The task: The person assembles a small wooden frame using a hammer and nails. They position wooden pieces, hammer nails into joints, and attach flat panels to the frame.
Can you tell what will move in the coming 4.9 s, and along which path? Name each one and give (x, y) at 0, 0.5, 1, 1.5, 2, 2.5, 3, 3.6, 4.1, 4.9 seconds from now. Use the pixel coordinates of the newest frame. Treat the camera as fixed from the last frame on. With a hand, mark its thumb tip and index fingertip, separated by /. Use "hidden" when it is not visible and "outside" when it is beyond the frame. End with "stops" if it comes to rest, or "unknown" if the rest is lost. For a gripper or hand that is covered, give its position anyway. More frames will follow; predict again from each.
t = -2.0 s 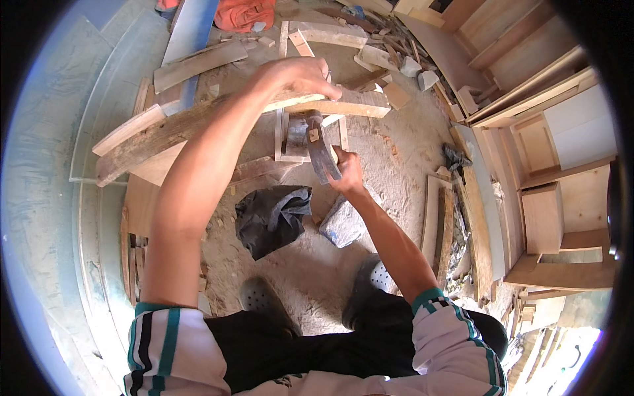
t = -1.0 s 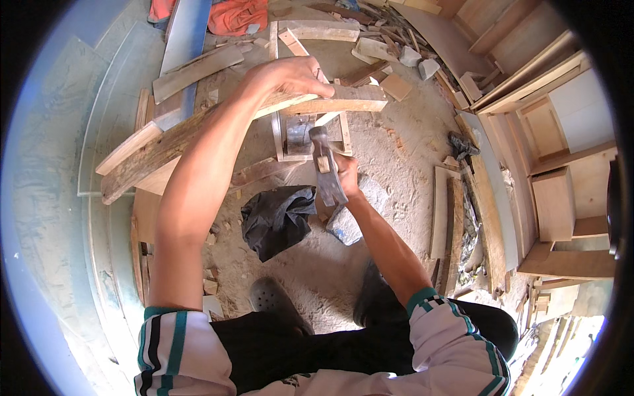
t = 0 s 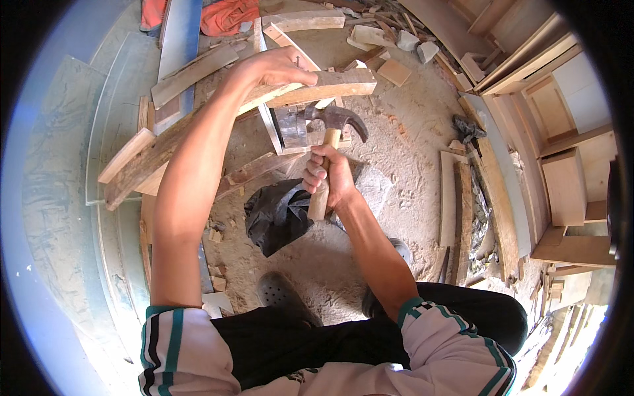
claw hammer with wooden handle: (331, 144) (344, 153) (324, 148) (311, 147) (324, 161) (318, 135) (311, 144) (352, 155) (373, 124) (341, 67)
wooden frame with panels: (269, 95) (270, 96) (270, 98) (270, 98) (269, 98) (267, 95) (270, 96) (268, 93) (264, 100) (261, 115)
left hand: (311, 84)/(299, 76) (315, 87)/(303, 83) (312, 84)/(297, 76) (313, 82)/(290, 78) (310, 82)/(292, 78) (307, 84)/(291, 79) (312, 85)/(294, 81) (313, 80)/(291, 79) (316, 86)/(295, 65) (300, 105)/(283, 81)
right hand: (318, 146)/(325, 159) (325, 152)/(328, 166) (310, 157)/(309, 152) (303, 154)/(304, 155) (303, 148)/(304, 150) (300, 144)/(304, 143) (302, 151)/(303, 150) (332, 154)/(332, 164) (345, 123)/(344, 134) (325, 85)/(346, 100)

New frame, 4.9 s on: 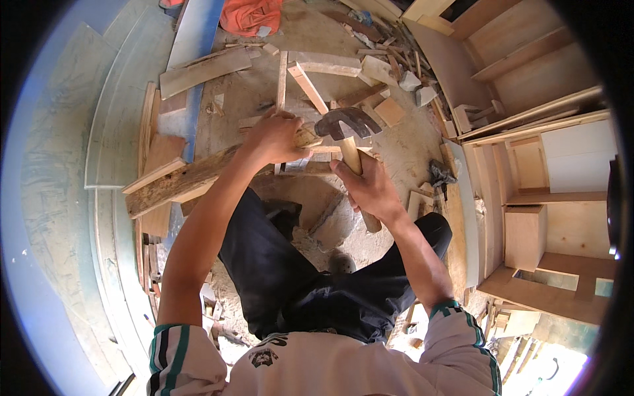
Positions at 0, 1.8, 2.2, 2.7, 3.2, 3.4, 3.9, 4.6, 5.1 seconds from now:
claw hammer with wooden handle: (350, 150) (370, 128) (356, 132) (364, 132) (351, 150) (360, 136) (334, 150) (358, 131) (373, 114)
left hand: (307, 155)/(295, 125) (318, 139)/(317, 133) (316, 139)/(315, 133) (318, 137)/(318, 132) (319, 148)/(314, 124) (308, 156)/(307, 109) (301, 151)/(299, 118) (299, 154)/(295, 119) (293, 150)/(294, 122)
right hand: (335, 165)/(346, 177) (347, 139)/(356, 154) (337, 149)/(347, 157) (338, 151)/(347, 157) (336, 162)/(348, 160) (342, 151)/(351, 150) (327, 166)/(342, 154) (337, 143)/(350, 144) (345, 132)/(356, 131)

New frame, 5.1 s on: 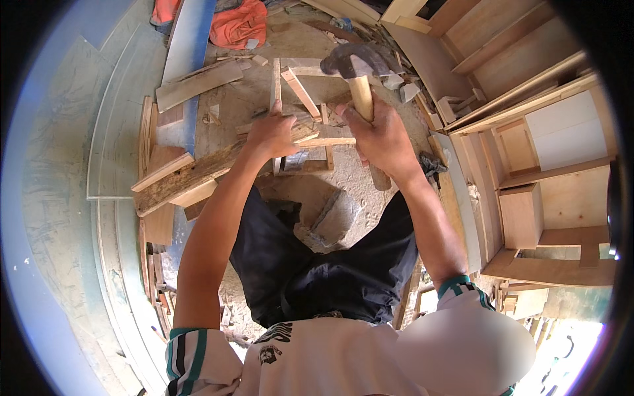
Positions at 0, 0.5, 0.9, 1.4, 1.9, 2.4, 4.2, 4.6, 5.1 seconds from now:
claw hammer with wooden handle: (363, 99) (339, 125) (361, 115) (375, 95) (377, 95) (343, 101) (355, 124) (358, 112) (361, 115)
left hand: (292, 145)/(291, 121) (293, 144)/(291, 121) (292, 144)/(293, 121) (305, 147)/(300, 110) (303, 146)/(292, 115) (303, 145)/(293, 116) (315, 128)/(311, 122) stops
right hand: (340, 115)/(349, 116) (329, 140)/(343, 130) (337, 133)/(344, 136) (350, 102)/(359, 114) (360, 103)/(366, 116) (332, 114)/(345, 121) (339, 134)/(348, 144) (342, 124)/(351, 131) (343, 128)/(349, 131)

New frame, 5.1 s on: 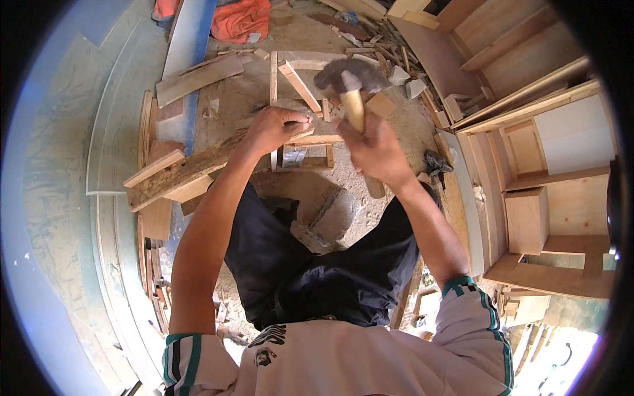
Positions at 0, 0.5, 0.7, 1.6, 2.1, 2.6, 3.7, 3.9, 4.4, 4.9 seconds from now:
claw hammer with wooden handle: (355, 111) (350, 125) (343, 128) (346, 122) (346, 118) (341, 121) (356, 98) (347, 113) (343, 116) (367, 89)
left hand: (305, 128)/(306, 121) (299, 136)/(306, 118) (299, 136)/(305, 119) (299, 136)/(305, 120) (301, 136)/(307, 120) (302, 136)/(306, 118) (292, 144)/(284, 113) stops
right hand: (335, 125)/(342, 128) (333, 136)/(344, 147) (329, 140)/(341, 148) (332, 135)/(339, 136) (330, 138)/(338, 135) (329, 135)/(336, 136) (339, 119)/(344, 120) (333, 125)/(343, 131) (326, 132)/(335, 135) (338, 99)/(347, 115)

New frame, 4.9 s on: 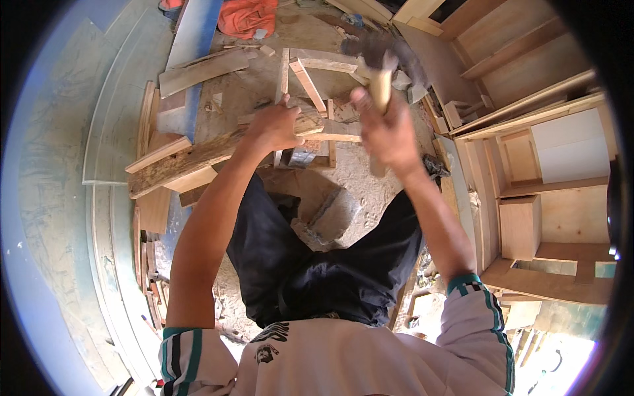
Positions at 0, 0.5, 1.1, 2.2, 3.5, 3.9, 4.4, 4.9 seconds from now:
claw hammer with wooden handle: (381, 91) (352, 123) (355, 123) (387, 93) (363, 108) (368, 120) (347, 139) (372, 159)
left hand: (297, 140)/(293, 111) (294, 136)/(292, 108) (294, 135)/(292, 111) (294, 139)/(291, 115) (296, 140)/(287, 115) (297, 141)/(288, 116) (296, 141)/(288, 118) (300, 101)/(276, 113)
right hand: (353, 99)/(360, 114) (336, 133)/(348, 141) (334, 138)/(344, 144) (350, 108)/(359, 122) (341, 122)/(350, 126) (346, 133)/(356, 140) (342, 137)/(352, 143) (369, 175)/(374, 168)

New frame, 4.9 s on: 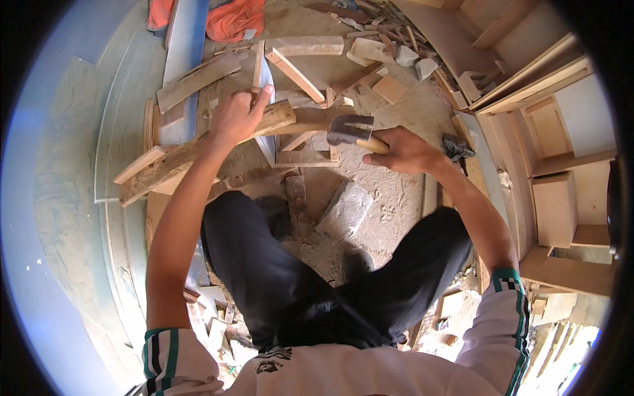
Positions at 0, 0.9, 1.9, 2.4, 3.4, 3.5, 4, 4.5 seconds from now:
claw hammer with wooden handle: (369, 142) (355, 190) (339, 201) (338, 193) (300, 166) (297, 161) (301, 150) (343, 171)
wooden frame with panels: (258, 124) (254, 128) (243, 113) (230, 101) (238, 110) (242, 109) (241, 112) (249, 115)
left hand: (271, 89)/(254, 107) (262, 107)/(251, 97) (263, 110)/(247, 75) (240, 65)/(222, 73) (257, 76)/(225, 103) (260, 81)/(229, 108) (261, 86)/(231, 103) (269, 90)/(238, 106)
right hand: (365, 161)/(374, 153) (360, 204)/(368, 193) (335, 204)/(346, 204) (332, 202)/(348, 205) (288, 153)/(295, 160) (285, 149)/(291, 155) (287, 150)/(295, 153) (332, 160)/(339, 166)

